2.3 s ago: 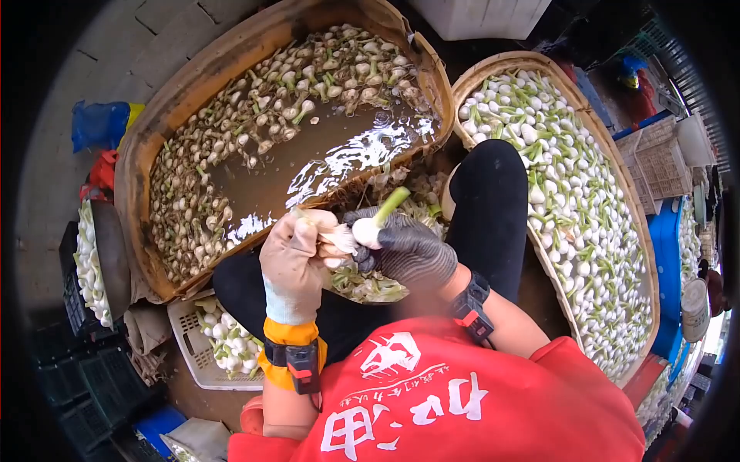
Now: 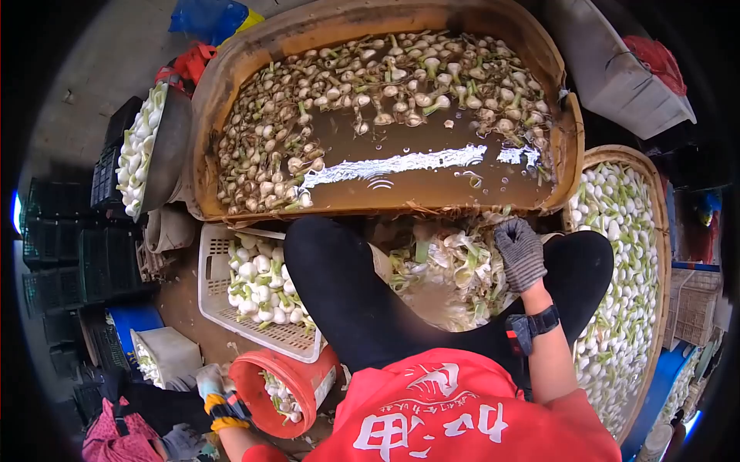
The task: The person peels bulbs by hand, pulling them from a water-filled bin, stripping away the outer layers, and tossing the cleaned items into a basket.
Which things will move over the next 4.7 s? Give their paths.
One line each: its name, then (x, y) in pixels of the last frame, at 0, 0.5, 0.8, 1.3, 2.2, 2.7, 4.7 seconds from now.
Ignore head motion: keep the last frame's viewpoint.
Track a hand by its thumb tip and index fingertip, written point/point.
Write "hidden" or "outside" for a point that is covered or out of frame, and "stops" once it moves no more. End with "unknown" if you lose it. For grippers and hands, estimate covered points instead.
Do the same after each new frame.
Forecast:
garlic bulb with green stem: hidden hidden hidden (475, 201) (478, 269) (470, 298) hidden
left hand: (215, 364)/(213, 366) (286, 181)/(287, 185) (325, 211)/(322, 210) (464, 166)/(481, 170) (471, 256)/(486, 245) (481, 287)/(491, 289) (416, 156)/(415, 171)
right hand: (498, 232)/(500, 234) (476, 223)/(479, 223) (480, 221)/(484, 222) (494, 212)/(503, 202) (492, 280)/(502, 266) (512, 261)/(501, 247) (484, 208)/(487, 196)

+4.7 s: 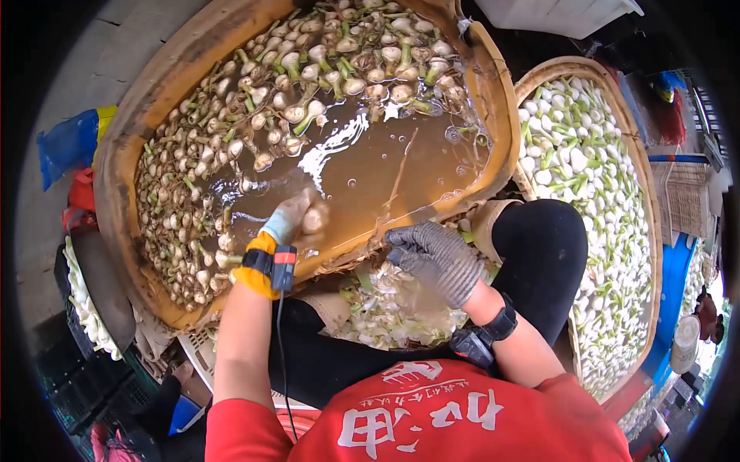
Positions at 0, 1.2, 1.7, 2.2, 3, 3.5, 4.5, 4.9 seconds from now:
garlic bulb with green stem: (313, 217) (394, 405) (412, 401) (528, 340) hidden hidden hidden hidden
large garlic bulb with green stem: hidden (238, 311) (238, 311) (238, 311) (278, 219) (358, 315) (395, 418) (429, 417)
left hand: (307, 196)/(317, 207) (367, 409)/(410, 375) (396, 382)/(418, 368) (352, 323)/(370, 312) (283, 220)/(285, 216) (312, 266)/(362, 263) (357, 398)/(407, 365) (421, 394)/(428, 383)
right hand: (395, 259)/(395, 237) (439, 314)/(434, 293) (405, 397)/(407, 373) (535, 351)/(555, 359) (389, 317)/(406, 301) (395, 320)/(390, 297) (445, 345)/(452, 309) (411, 370)/(429, 352)

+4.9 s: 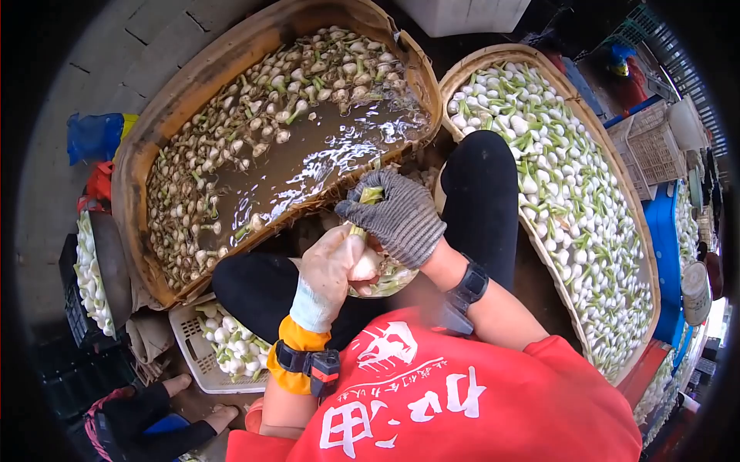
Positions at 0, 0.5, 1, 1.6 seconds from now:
large garlic bulb with green stem: (362, 259) (357, 261) (375, 202) (310, 205)
left hand: (353, 236)/(368, 248) (341, 236)/(354, 236) (300, 236)/(295, 223) (340, 219)/(301, 180)
right hand: (342, 213)/(360, 206) (345, 231)/(347, 216) (381, 185)/(376, 180) (388, 188)/(391, 175)

